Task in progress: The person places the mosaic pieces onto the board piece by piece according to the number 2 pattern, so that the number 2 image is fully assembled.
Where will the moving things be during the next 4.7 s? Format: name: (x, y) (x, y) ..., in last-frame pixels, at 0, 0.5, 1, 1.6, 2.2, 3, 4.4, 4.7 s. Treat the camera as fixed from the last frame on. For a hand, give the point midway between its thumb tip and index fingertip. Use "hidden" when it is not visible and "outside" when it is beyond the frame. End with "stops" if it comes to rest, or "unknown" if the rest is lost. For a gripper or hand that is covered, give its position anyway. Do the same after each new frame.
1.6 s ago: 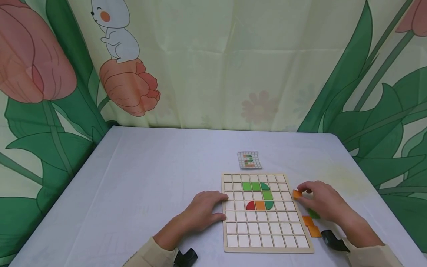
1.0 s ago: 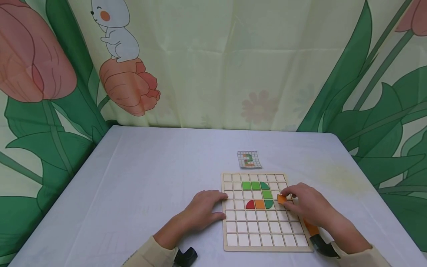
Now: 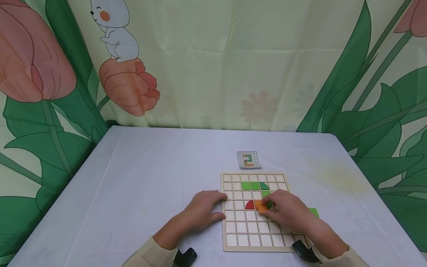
orange square tile: (262, 208) (256, 212) (254, 213) (252, 215) stops
right hand: (266, 210) (260, 213) (258, 215) (256, 217) (256, 217) (256, 217) (279, 204) (288, 205)

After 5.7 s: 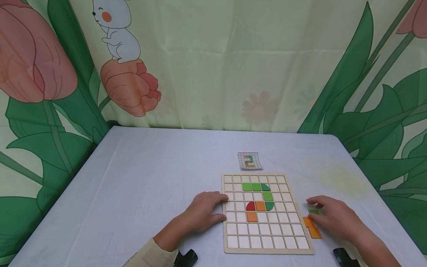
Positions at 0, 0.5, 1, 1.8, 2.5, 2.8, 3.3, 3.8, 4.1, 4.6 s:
green square tile: (314, 213) (314, 212) (315, 211) (314, 208) (305, 204) (303, 203) (297, 200) (289, 204) (283, 209) (272, 216)
right hand: (311, 210) (315, 213) (318, 213) (318, 209) (309, 204) (305, 204) (300, 201) (291, 205) (285, 210) (274, 218)

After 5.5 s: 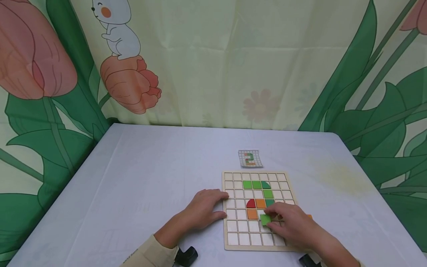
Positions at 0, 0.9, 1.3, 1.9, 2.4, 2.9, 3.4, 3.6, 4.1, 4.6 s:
green square tile: (266, 220) (258, 225) (258, 226) (258, 228) (255, 226) stops
right hand: (267, 221) (260, 227) (259, 227) (261, 229) (258, 228) (258, 228) (257, 228) (257, 229) (266, 222) (282, 216)

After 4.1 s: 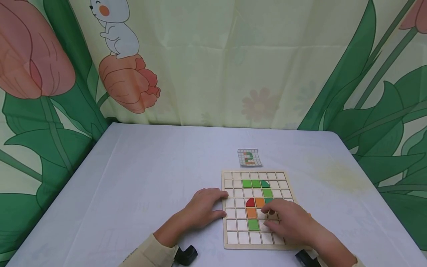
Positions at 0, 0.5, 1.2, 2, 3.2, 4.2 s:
right hand: (266, 221) (282, 214) (303, 211) (309, 216) (308, 215) (309, 213)

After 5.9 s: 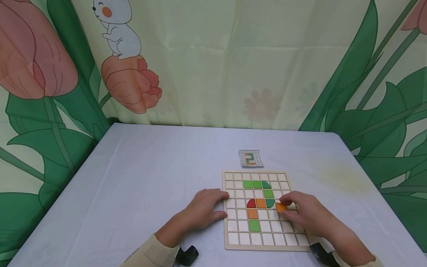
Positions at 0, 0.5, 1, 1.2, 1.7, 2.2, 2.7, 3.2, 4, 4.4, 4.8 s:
orange square tile: (282, 208) (276, 212) (273, 216) (271, 219) (269, 225) (267, 227) (265, 226) (265, 225) (265, 222) stops
right hand: (282, 210) (277, 214) (273, 219) (272, 222) (269, 227) (268, 230) (266, 228) (267, 227) (266, 224) stops

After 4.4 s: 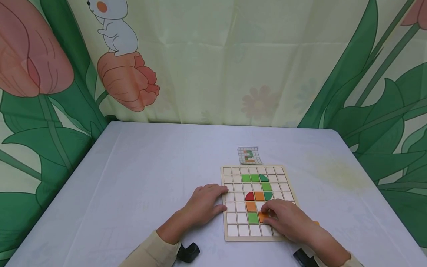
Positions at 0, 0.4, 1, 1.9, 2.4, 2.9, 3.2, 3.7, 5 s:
orange square tile: (316, 224) (316, 224) (316, 224) (316, 224) (316, 224) (314, 225) (314, 225) (313, 222) (308, 212)
right hand: (265, 219) (265, 219) (280, 209) (300, 209) (306, 213) (310, 219) (311, 220) (313, 220) (311, 213)

